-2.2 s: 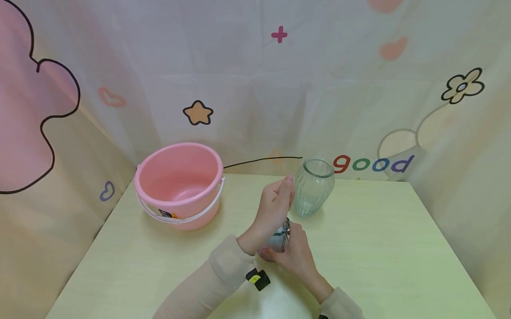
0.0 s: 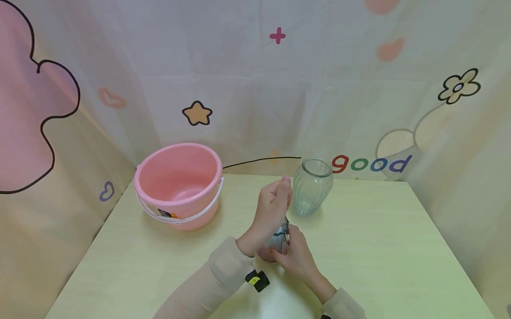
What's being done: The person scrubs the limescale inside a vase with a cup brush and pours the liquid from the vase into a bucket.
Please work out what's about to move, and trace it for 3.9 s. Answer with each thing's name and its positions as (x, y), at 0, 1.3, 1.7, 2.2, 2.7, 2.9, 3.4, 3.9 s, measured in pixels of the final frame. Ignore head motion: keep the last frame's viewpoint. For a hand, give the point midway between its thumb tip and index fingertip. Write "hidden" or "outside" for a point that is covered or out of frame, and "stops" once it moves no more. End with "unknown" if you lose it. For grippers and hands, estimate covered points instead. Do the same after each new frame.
cup brush with white sponge head: (282, 222) (282, 222) (280, 221) (279, 220) (279, 218) (278, 217) (278, 215) (278, 213)
left hand: (286, 190) (285, 190) (286, 186) (285, 184) (286, 182) (286, 180) (288, 179) (290, 174)

